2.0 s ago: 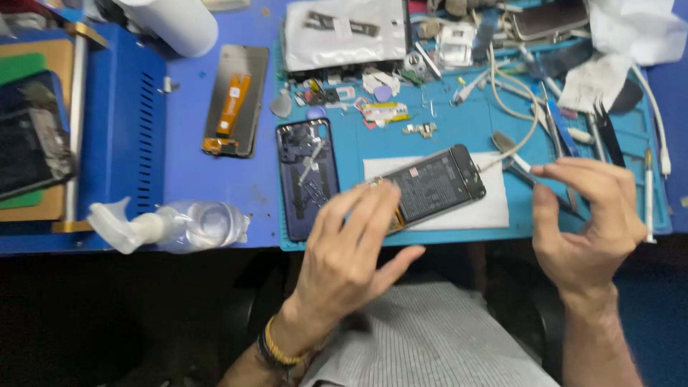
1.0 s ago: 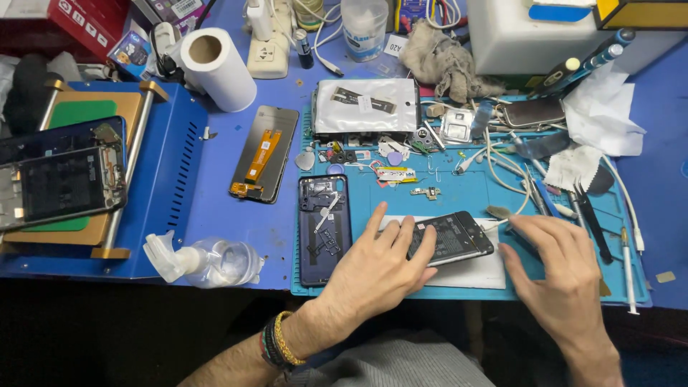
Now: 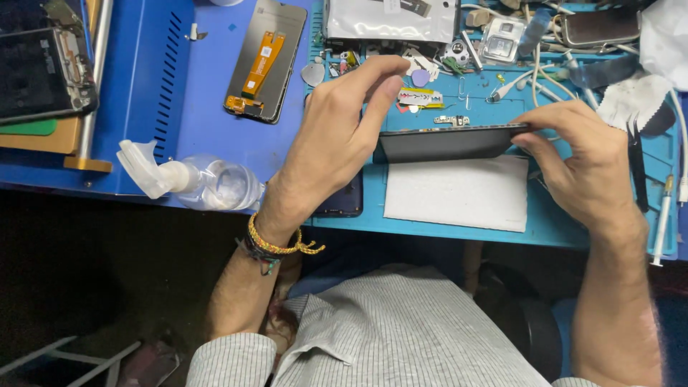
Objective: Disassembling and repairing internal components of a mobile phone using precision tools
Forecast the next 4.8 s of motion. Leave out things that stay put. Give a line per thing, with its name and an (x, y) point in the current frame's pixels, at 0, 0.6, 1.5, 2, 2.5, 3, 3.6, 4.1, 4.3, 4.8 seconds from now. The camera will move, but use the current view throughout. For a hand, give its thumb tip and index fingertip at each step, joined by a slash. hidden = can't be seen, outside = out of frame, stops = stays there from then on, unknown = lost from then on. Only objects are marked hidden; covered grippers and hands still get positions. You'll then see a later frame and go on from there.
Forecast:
opened phone with exposed battery: (449, 143) (444, 177) (447, 177) (447, 175) (449, 172) (457, 178) (456, 175) (456, 172) (455, 169) (460, 138)
white charging cable: (554, 91) (555, 103) (558, 100) (562, 101) (569, 94) (591, 101) (590, 98) (584, 96) (586, 92) (583, 90)
left hand: (395, 81)/(407, 68) (408, 222)/(386, 152) (415, 238)/(389, 140) (413, 225)/(414, 171) (412, 235)/(409, 169) (411, 223)/(416, 173) (408, 172)/(426, 166) (378, 166)/(422, 150) (367, 170)/(415, 148) (401, 145)/(426, 116)
right hand: (512, 135)/(519, 123) (511, 173)/(512, 175) (511, 173)/(510, 175) (514, 172)/(513, 176) (511, 175)/(515, 176) (518, 182)/(516, 175) (516, 180)/(514, 174) (518, 175)/(515, 172) (525, 164)/(519, 164) (528, 141)/(536, 134)

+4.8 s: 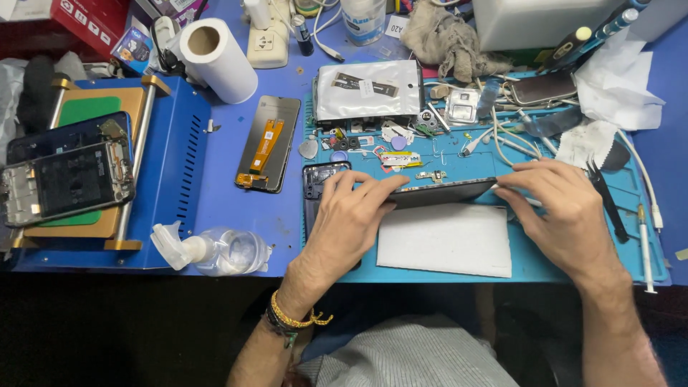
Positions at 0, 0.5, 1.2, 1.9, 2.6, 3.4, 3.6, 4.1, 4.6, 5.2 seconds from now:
left hand: (387, 204)/(403, 179) (396, 205)/(408, 180) (400, 207)/(414, 181) stops

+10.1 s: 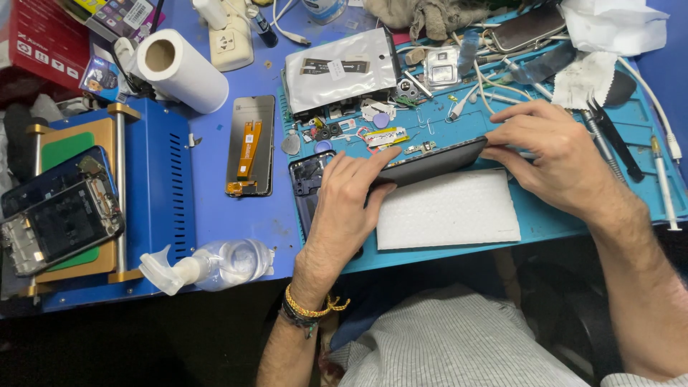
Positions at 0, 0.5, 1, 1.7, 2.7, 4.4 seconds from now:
opened phone with exposed battery: (429, 163) (428, 164) (429, 164) (432, 167) (432, 204) (405, 215)
left hand: (390, 186)/(399, 151) (390, 187)/(399, 151) (389, 187)/(398, 151) (388, 188)/(399, 153) (394, 215)/(408, 202) (354, 210)/(362, 222)
right hand: (483, 150)/(487, 143) (484, 150)/(488, 142) (483, 151)/(488, 144) (490, 151)/(489, 143) (520, 163)/(528, 154) unknown

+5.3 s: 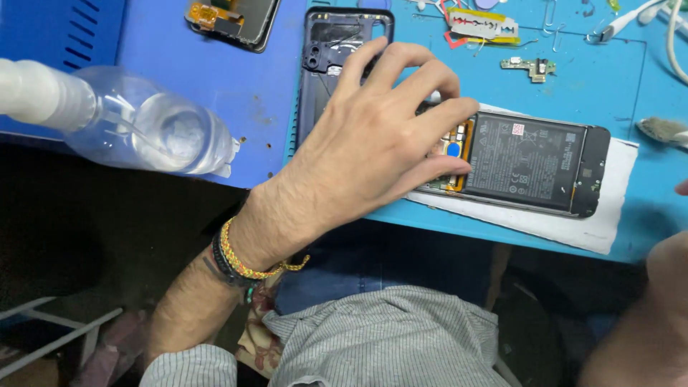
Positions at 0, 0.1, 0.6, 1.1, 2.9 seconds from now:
opened phone with exposed battery: (505, 158) (500, 160) (471, 155) (430, 144) (526, 141)
dark precision screwdriver: hidden hidden (604, 173) (482, 152) hidden
left hand: (466, 170)/(461, 110) (465, 169)/(455, 118) (425, 151)/(415, 178) (402, 171)/(410, 173) (490, 176)/(482, 147)

